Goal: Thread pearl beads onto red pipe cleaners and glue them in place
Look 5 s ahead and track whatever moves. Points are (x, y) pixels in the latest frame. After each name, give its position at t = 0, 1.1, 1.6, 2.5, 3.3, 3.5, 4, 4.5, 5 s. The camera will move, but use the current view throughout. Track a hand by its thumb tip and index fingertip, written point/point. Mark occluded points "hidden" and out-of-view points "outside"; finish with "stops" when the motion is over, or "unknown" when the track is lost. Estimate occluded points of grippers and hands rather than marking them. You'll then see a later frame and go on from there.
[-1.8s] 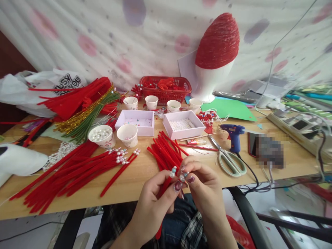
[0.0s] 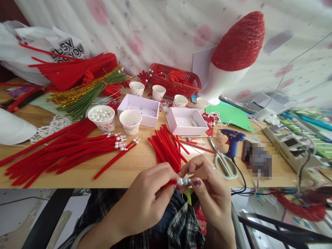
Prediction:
red pipe cleaners with white and blue beads: (171, 183) (168, 180) (164, 178) (170, 185) (188, 194) (191, 197) (188, 200) (187, 206) (188, 202)
left hand: (174, 183)/(181, 195) (178, 179)/(179, 189) (171, 172)/(169, 186) (169, 191)/(176, 185) (172, 195)/(185, 197) (173, 197)/(188, 200) (168, 198)/(186, 207) (163, 198)/(180, 210) (164, 201)/(181, 213)
right hand: (194, 176)/(192, 192) (195, 173)/(192, 191) (196, 165)/(204, 173) (228, 193)/(216, 199) (193, 192)/(194, 193) (204, 191)/(204, 193) (204, 193)/(199, 203) (207, 195)/(198, 216) (206, 195)/(200, 206)

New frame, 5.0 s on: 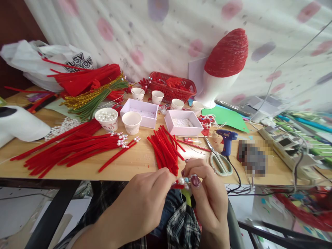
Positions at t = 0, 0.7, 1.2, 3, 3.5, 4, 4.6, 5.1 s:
red pipe cleaners with white and blue beads: (179, 184) (107, 140) hidden hidden hidden hidden hidden hidden
red pipe cleaners with white and pink beads: hidden hidden (177, 144) hidden (172, 132) (168, 131) (159, 125) (161, 126)
left hand: (159, 184)/(174, 194) (103, 137)/(113, 131) (100, 139)/(105, 129) (102, 113)/(105, 116) (113, 116)/(115, 119) (116, 119)/(117, 120) (116, 117)/(116, 122) (118, 115)/(115, 123)
right hand: (194, 178)/(189, 186) (183, 161)/(187, 168) (172, 147)/(175, 162) unknown

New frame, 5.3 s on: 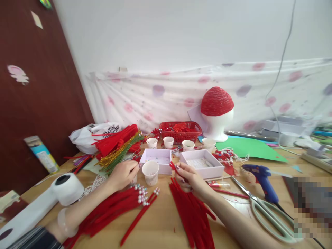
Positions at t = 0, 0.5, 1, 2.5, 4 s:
red pipe cleaners with white and pink beads: (175, 169) (180, 167) (186, 164) (186, 167) (180, 176)
left hand: (138, 165)/(132, 175) (121, 147)/(112, 162) (172, 171)/(173, 165) (180, 163)/(178, 167) (170, 163)/(171, 159)
right hand: (175, 166)/(178, 171) (180, 166)/(181, 168) (185, 167)/(183, 168) (180, 168)/(181, 173) (178, 170)/(177, 179)

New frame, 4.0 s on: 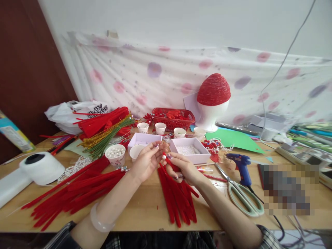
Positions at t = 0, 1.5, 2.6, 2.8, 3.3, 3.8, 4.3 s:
left hand: (160, 148)/(161, 144) (168, 149)/(164, 153) unknown
right hand: (167, 155)/(165, 164) (167, 154)/(164, 163) (170, 156)/(167, 158) (171, 160)/(168, 160) (171, 157)/(170, 162) (172, 158)/(171, 166) (168, 162)/(169, 170)

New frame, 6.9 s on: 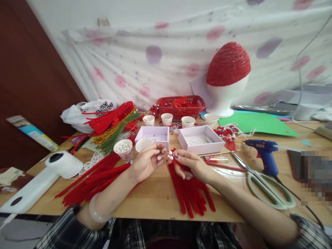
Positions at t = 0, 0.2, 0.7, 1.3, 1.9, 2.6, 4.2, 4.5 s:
red pipe cleaners with white and pink beads: (173, 156) (173, 163) (172, 163) (172, 165) (172, 167) (175, 154) (170, 158) (171, 163)
left hand: (165, 150)/(164, 150) (165, 151)/(166, 145) (168, 152)/(171, 145) (169, 153)/(172, 146) (173, 157)/(177, 150) (181, 153)/(186, 154) (175, 152)/(183, 157) (178, 158)/(185, 167)
right hand: (173, 156)/(171, 162) (171, 159)/(170, 166) (169, 160)/(170, 167) (170, 160)/(171, 167) (168, 163)/(168, 171) (179, 153)/(178, 157) unknown

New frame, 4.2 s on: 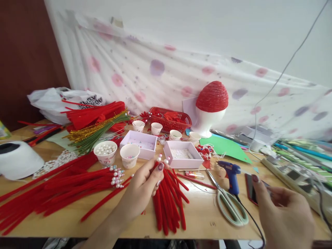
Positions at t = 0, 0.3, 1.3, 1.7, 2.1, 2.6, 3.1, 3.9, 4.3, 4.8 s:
red pipe cleaners with white and pink beads: (159, 168) (159, 173) (177, 183) (165, 178) (170, 183) (162, 177) stops
blue hot glue gun: (231, 174) (231, 174) (231, 174) (231, 174) (233, 170) (233, 216) (231, 214) (224, 210) (223, 210) (221, 209)
left hand: (165, 163)/(170, 168) (168, 169)/(171, 179) (182, 185)/(184, 195) (170, 177)/(175, 188) (171, 182)/(176, 191) (149, 179)/(163, 168) (151, 183)/(165, 173) (151, 182)/(165, 173) (150, 181)/(164, 172) (150, 180)/(162, 171)

